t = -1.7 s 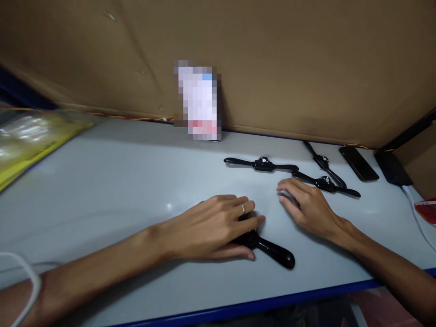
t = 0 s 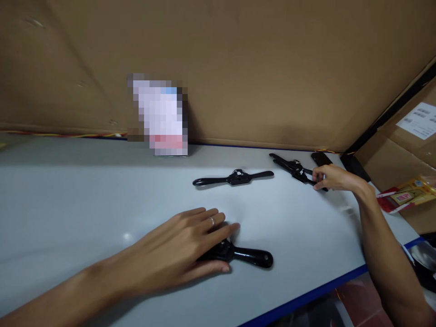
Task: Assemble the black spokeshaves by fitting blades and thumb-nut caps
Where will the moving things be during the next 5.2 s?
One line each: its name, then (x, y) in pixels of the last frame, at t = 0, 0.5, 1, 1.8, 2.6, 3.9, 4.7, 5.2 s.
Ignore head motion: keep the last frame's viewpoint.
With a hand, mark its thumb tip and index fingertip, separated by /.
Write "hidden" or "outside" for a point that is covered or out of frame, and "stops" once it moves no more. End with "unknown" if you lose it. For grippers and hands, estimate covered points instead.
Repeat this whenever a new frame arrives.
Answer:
black spokeshave: (238, 178) (238, 178) (242, 179) (273, 166) (273, 166) (273, 166) (267, 166) (267, 162)
black spokeshave: (300, 174) (289, 166) (287, 168) (287, 168) (287, 168) (287, 168) (280, 168) (279, 166)
right hand: (315, 187)/(316, 183) (299, 172)/(299, 170) (268, 184)/(267, 184) (301, 168)/(303, 170) (316, 178)/(314, 175) (320, 182)/(309, 178) (284, 180)/(286, 182) (281, 176)/(284, 176)

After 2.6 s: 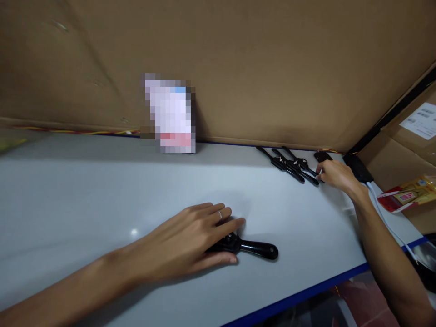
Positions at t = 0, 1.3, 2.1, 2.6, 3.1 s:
black spokeshave: (228, 243) (227, 242) (227, 241) (228, 241) (232, 226)
black spokeshave: (279, 163) (279, 163) (272, 163) (271, 161) (269, 160)
black spokeshave: (292, 166) (292, 166) (284, 166) stops
left hand: (238, 255)/(244, 228) (239, 256)/(243, 228) (240, 256)/(244, 229) (240, 254)/(242, 229) (244, 235)/(242, 206)
right hand: (319, 177)/(316, 174) (323, 181)/(311, 177) (287, 178)/(289, 180) (285, 175)/(287, 175) (270, 191)/(271, 192)

